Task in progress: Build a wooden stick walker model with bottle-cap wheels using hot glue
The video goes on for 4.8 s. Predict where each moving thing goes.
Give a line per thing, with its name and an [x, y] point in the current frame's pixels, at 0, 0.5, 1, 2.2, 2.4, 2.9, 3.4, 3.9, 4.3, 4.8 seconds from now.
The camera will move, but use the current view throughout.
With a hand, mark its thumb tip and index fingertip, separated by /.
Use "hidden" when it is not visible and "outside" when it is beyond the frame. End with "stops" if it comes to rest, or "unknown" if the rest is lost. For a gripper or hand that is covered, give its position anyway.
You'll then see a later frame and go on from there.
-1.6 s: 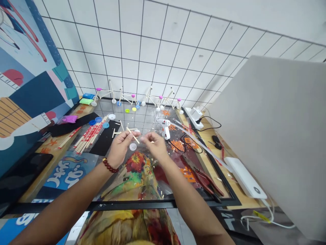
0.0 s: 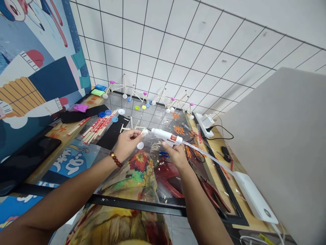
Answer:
white hot glue gun: [167, 137] [167, 137] [169, 137] [170, 136] [171, 135] [180, 128] [178, 129] stops
short wooden stick: [141, 133] [141, 132] [142, 132] [140, 130] [141, 131] [140, 133] [141, 131] [146, 137] [150, 134] [162, 136]
left hand: [146, 135]/[143, 135] [144, 133]/[144, 137] [143, 134]/[144, 139] [142, 133]/[141, 133] [142, 133]/[142, 134] [143, 134]/[143, 138] [143, 132]/[143, 136] [149, 138]/[147, 136] [148, 138]/[146, 135] [144, 150]/[144, 139]
right hand: [162, 142]/[161, 141] [162, 142]/[161, 140] [162, 142]/[163, 144] [163, 142]/[163, 142] [164, 140]/[164, 144] [174, 130]/[176, 128] unknown

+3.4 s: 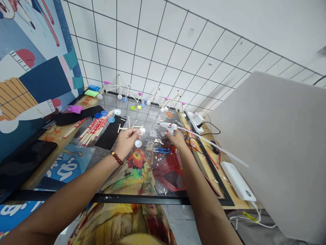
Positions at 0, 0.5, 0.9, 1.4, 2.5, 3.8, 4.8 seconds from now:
short wooden stick: [139, 130] [145, 135] [148, 133] [159, 134] [165, 131] [167, 131] [155, 142]
white bottle cap: [138, 144] [138, 144] [138, 144] [139, 144] [147, 140] [151, 161] [147, 140]
left hand: [142, 131]/[142, 135] [148, 136]/[146, 134] [147, 137]/[144, 134] [142, 148]/[142, 138] [152, 146]/[149, 137] [152, 148]/[152, 146] [149, 145]/[147, 138]

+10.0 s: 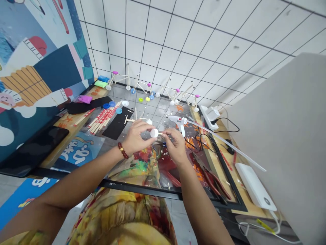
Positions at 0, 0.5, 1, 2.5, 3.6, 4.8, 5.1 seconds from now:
short wooden stick: [161, 134] [161, 134] [158, 135] [155, 140] stops
white bottle cap: [154, 133] [153, 133] [151, 134] [147, 138] stops
white bottle cap: [139, 144] [139, 144] [139, 144] [139, 144] [139, 144] [142, 135] [141, 131]
left hand: [155, 137]/[156, 130] [155, 138]/[156, 130] [153, 138]/[154, 131] [148, 143]/[151, 132] [144, 147]/[148, 129] [143, 139]/[146, 130] [145, 137]/[139, 128]
right hand: [163, 134]/[161, 136] [163, 134]/[161, 136] [161, 135]/[160, 137] [154, 142]/[154, 138] [156, 142]/[155, 136] [164, 135]/[161, 132] [176, 128]/[180, 127]

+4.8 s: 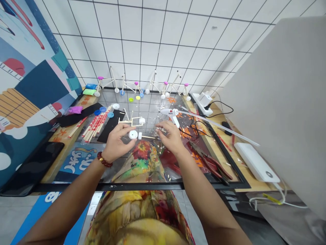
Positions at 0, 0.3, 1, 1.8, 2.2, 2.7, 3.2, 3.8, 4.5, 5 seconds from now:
white hot glue gun: [172, 114] [172, 114] [165, 126] [153, 134] [157, 131] [154, 133] [154, 133] [155, 134] [157, 133] [159, 132]
white bottle cap: [133, 135] [131, 132] stops
left hand: [135, 138]/[137, 129] [136, 136]/[129, 129] [133, 133]/[132, 122] [135, 135]/[133, 124] stops
right hand: [156, 130]/[153, 128] [168, 122]/[173, 120] [161, 132]/[159, 127] [152, 140]/[149, 134] [156, 138]/[153, 134] [155, 139]/[152, 137] [155, 140]/[153, 139] [155, 139]/[153, 138] [156, 139]/[154, 137] [156, 139]/[155, 135]

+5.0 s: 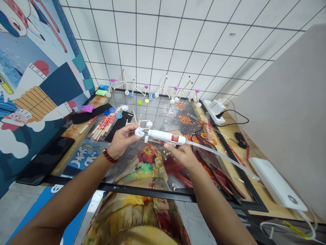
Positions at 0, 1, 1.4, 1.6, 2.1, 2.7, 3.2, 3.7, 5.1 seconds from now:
white hot glue gun: [167, 137] [185, 112] [180, 114] stops
short wooden stick: [154, 142] [154, 142] [154, 142] [154, 142] [152, 140] [159, 134] [161, 132] [157, 135] [156, 137]
white bottle cap: [146, 139] [146, 139] [146, 139] [146, 139] [146, 139] [166, 126] [172, 126] [165, 131] [163, 134]
white bottle cap: [140, 132] [135, 127] [135, 126] [135, 127] [133, 125] [139, 131] [147, 137] [149, 139] [148, 140]
left hand: [141, 138]/[140, 128] [137, 132]/[135, 124] [136, 131]/[134, 125] [137, 132]/[135, 124] [135, 129]/[132, 123] [141, 135]/[139, 127] [149, 144]/[146, 134] [151, 145]/[149, 136] [150, 146]/[148, 136]
right hand: [163, 144]/[163, 139] [179, 115]/[181, 114] [175, 122]/[179, 119] [177, 131]/[183, 125] [152, 142]/[153, 143] [159, 134]/[162, 136] [160, 133]/[161, 133] [155, 137]/[154, 136] [153, 139]/[153, 139]

